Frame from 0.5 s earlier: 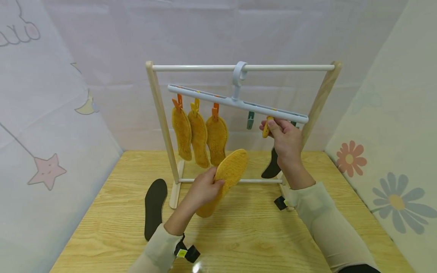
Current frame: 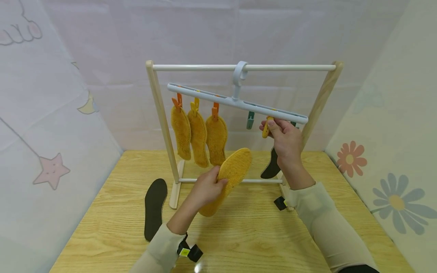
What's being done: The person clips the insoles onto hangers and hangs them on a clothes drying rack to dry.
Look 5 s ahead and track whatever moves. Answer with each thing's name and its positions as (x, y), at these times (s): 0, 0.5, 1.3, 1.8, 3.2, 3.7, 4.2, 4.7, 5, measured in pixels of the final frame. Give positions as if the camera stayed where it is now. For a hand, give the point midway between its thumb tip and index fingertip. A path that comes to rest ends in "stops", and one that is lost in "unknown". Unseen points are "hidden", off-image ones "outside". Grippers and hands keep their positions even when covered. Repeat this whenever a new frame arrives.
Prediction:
yellow insole: (226, 181) (229, 181) (234, 176) (237, 174) (242, 172) (243, 171) (244, 170) (246, 168) (247, 167)
left hand: (232, 178) (234, 177) (239, 172) (241, 171) (247, 169) (247, 167) (248, 166) (250, 163) (251, 161)

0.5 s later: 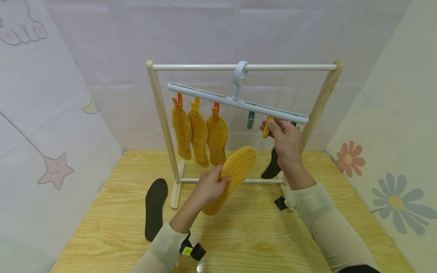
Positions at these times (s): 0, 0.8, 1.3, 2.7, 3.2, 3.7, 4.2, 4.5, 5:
yellow insole: (229, 180) (235, 176) (237, 174) (243, 172) (244, 171) (244, 170) (247, 168) stops
left hand: (234, 177) (239, 172) (242, 171) (247, 168) (248, 167) (249, 166) (251, 162) stops

